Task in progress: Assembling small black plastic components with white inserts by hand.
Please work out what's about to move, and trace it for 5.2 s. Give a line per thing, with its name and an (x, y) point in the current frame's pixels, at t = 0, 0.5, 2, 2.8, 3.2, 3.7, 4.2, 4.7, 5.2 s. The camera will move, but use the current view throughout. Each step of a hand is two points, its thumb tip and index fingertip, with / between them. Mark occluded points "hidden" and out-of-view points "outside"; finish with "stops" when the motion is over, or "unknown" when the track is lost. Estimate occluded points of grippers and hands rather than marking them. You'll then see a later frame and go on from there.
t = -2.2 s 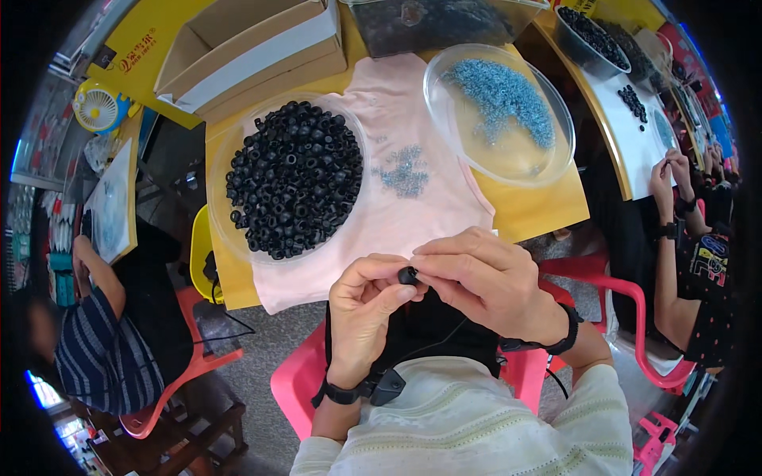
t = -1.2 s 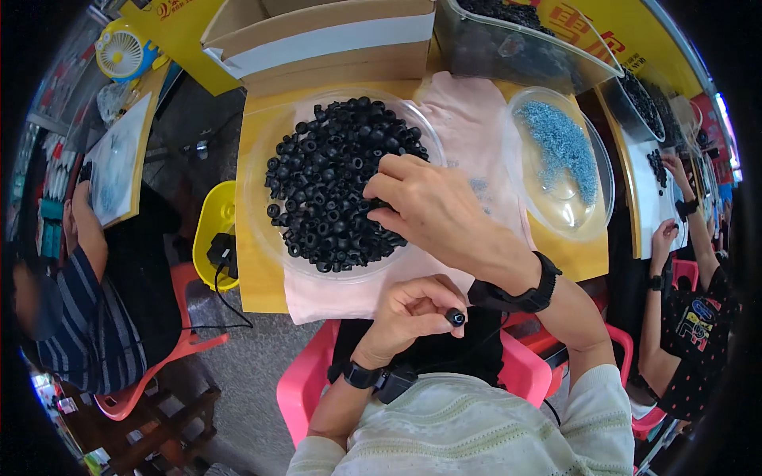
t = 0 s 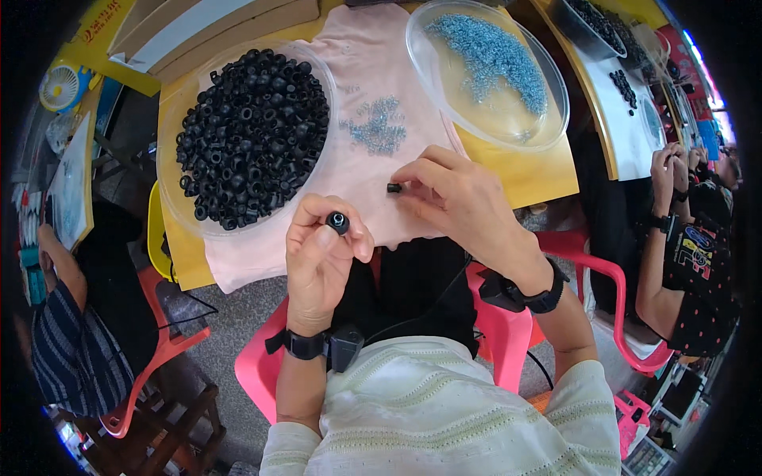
black round plastic cap: (338, 223) (340, 222) (394, 240) (419, 237) (426, 220) hidden hidden hidden hidden
small black plastic sleeve: (394, 188) hidden (399, 226) (418, 224) (427, 214) hidden hidden hidden hidden
left hand: (324, 228)/(336, 216) (327, 230)/(336, 214) (376, 252)/(383, 230) (398, 245)/(411, 226) (391, 217)/(419, 207) (213, 189)/(224, 171) (274, 145)/(276, 113) (275, 153)/(267, 134) (376, 217)/(370, 188)
right hand: (411, 199)/(413, 184) (408, 202)/(407, 193) (413, 228)/(396, 214) (430, 241)/(435, 214) (436, 235)/(440, 205) outside (440, 105)/(443, 82) (406, 160)/(399, 146) (415, 162)/(420, 151)

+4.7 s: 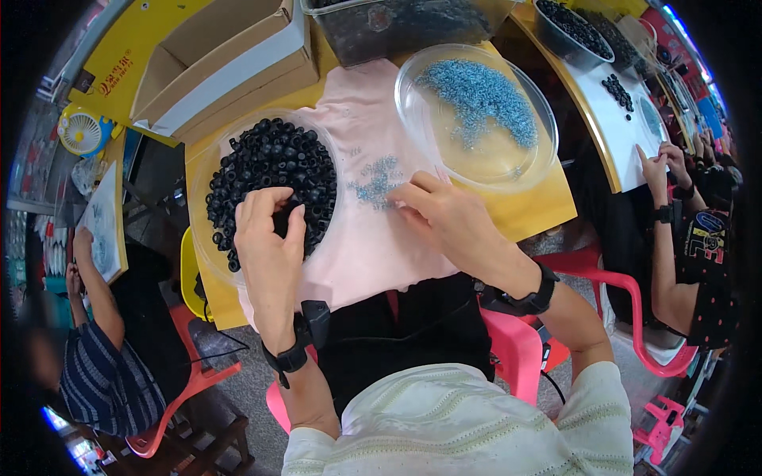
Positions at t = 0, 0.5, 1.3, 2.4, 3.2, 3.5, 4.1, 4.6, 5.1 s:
black round plastic cap: hidden (382, 251) (394, 267) (406, 293) (368, 273) (376, 275) (373, 271) (389, 282) (382, 283)
small metal coil spring: hidden hidden hidden (410, 291) (372, 272) (380, 275) (376, 270) (393, 280) (385, 281)
small black plastic sleeve: hidden hidden hidden hidden hidden hidden (363, 214) (417, 260) (428, 237)
left hand: (295, 212)/(287, 197) (386, 264)/(378, 240) (391, 277)/(392, 253) (403, 303)/(401, 282) (362, 279)/(365, 265) (370, 286)/(371, 268) (367, 277)/(371, 263) (380, 289)/(385, 270) (372, 292)/(378, 273)
right hand: (410, 211)/(402, 199) (418, 212)/(421, 201) (434, 241)/(427, 228) (427, 295)/(420, 280) (313, 196)/(315, 188) (313, 194)/(315, 187) (369, 220)/(368, 208) (429, 266)/(419, 248) (445, 244)/(439, 227)

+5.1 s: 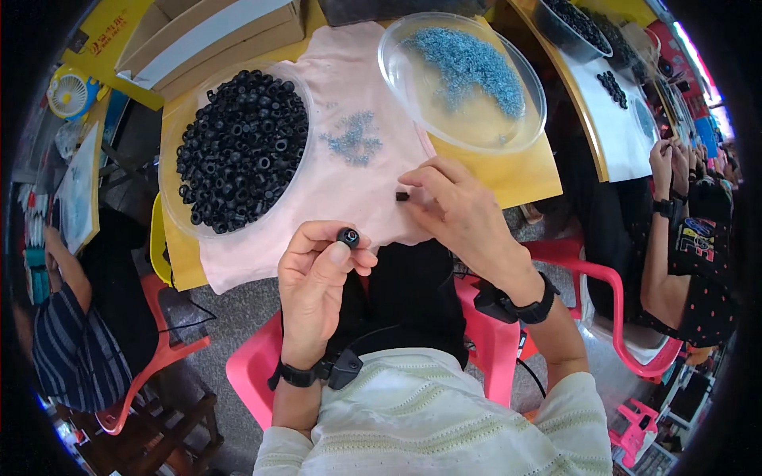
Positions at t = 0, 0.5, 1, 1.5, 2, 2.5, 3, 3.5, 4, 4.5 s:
black round plastic cap: (348, 238) (351, 236) (377, 236) (378, 239) (380, 231) (381, 241) (380, 240) (380, 239) (389, 234) (387, 235)
small metal coil spring: (351, 236) (355, 233) (382, 232) hidden hidden hidden hidden hidden hidden hidden
small black plastic sleeve: (402, 196) (405, 194) (392, 220) (386, 229) (385, 220) (386, 226) (391, 222) (386, 227) (396, 222) (393, 220)
left hand: (335, 246)/(344, 227) (339, 244)/(347, 226) (369, 248)/(371, 226) (368, 247)/(372, 228) (373, 240)/(372, 221) (368, 247)/(376, 232) (371, 249)/(373, 233) (367, 246)/(372, 232) (376, 238)/(381, 227) (381, 246)/(380, 230)
right hand: (420, 205)/(415, 185) (416, 206)/(411, 194) (402, 222)/(398, 205) (397, 232)/(392, 215) (396, 228)/(388, 212) (400, 224)/(391, 215) (407, 217)/(398, 208) (400, 228)/(392, 213) (409, 223)/(401, 213) (407, 220)/(396, 212)

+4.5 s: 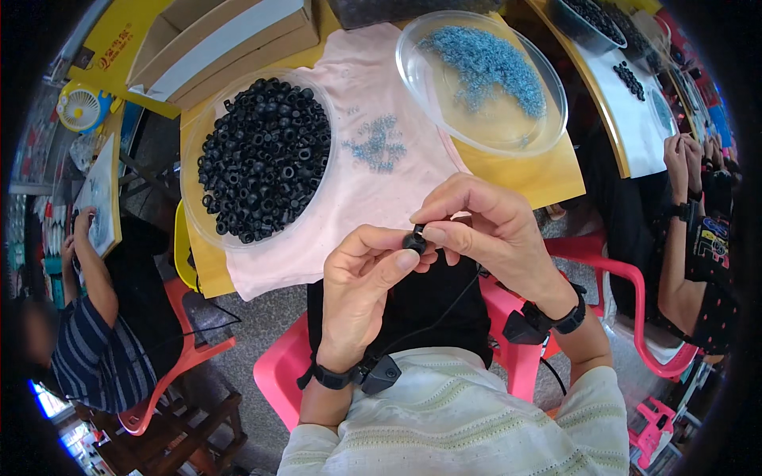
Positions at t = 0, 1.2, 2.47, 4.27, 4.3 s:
black round plastic cap: (413, 244) (425, 250) (422, 250) (405, 222) (404, 223)
small black plastic sleeve: (419, 230) (429, 244) hidden (409, 220) (408, 221)
left hand: (408, 255)/(407, 239) (412, 255)/(416, 248) (412, 247)/(432, 243) (401, 234)/(401, 210) (402, 234)/(402, 212)
right hand: (433, 230)/(421, 221) (435, 260)/(436, 239) (426, 259)/(423, 224) (437, 206)/(451, 194) (432, 205)/(447, 196)

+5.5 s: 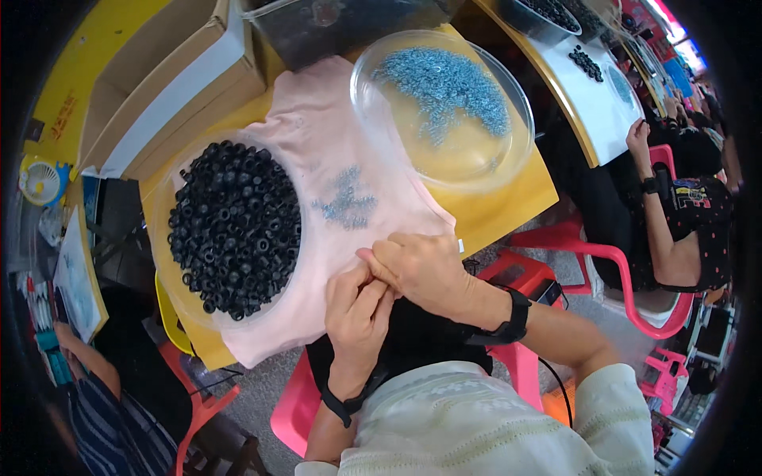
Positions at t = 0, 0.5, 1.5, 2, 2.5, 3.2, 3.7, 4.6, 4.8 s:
black round plastic cap: hidden (349, 288) (349, 301) (347, 302) (367, 222) hidden hidden hidden hidden
small black plastic sleeve: hidden (358, 293) (356, 305) (356, 308) (374, 225) hidden hidden hidden hidden
left hand: (386, 290)/(384, 279) (335, 296)/(351, 282) (334, 307)/(351, 298) (334, 310)/(350, 302) (319, 272)/(363, 253) (347, 325)/(298, 300) (369, 350)/(342, 326) (331, 304)/(346, 292) (238, 280)/(232, 264)
right hand: (366, 260)/(390, 266) (397, 279)/(385, 249) (432, 303)/(364, 208) (421, 264)/(367, 241) (391, 251)/(372, 202) (427, 319)/(324, 267) (417, 375)/(337, 353) (416, 371)/(361, 338) (424, 291)/(395, 275)

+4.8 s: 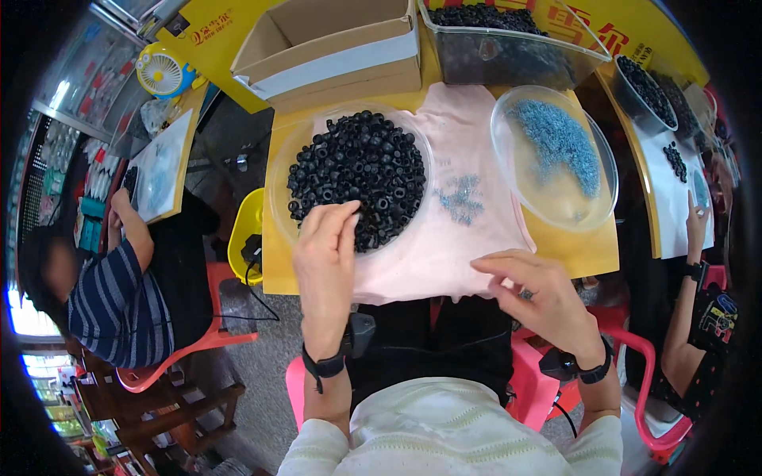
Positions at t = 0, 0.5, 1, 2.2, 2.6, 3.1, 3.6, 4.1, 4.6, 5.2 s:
black round plastic cap: hidden hidden (438, 253) (460, 247) stops
small metal coil spring: hidden hidden hidden (468, 231) (470, 233) (474, 234) (466, 230) (477, 235) (464, 233) (453, 232)
left hand: (352, 220)/(352, 206) (378, 216)/(379, 196) (434, 270)/(433, 251) (461, 241)/(461, 229) (462, 245)/(463, 227) (464, 239)/(467, 227) (457, 236)/(460, 227) (468, 244)/(469, 225) (459, 244)/(459, 233) (444, 259)/(444, 241)
right hand: (497, 289)/(483, 266) (514, 256)/(505, 244) (475, 229)/(480, 224) (492, 234)/(498, 226) (486, 238)/(481, 228) (487, 237)/(481, 235) (485, 238)/(490, 226) (493, 235)/(487, 231) (486, 247)/(490, 237) (489, 268)/(493, 263)

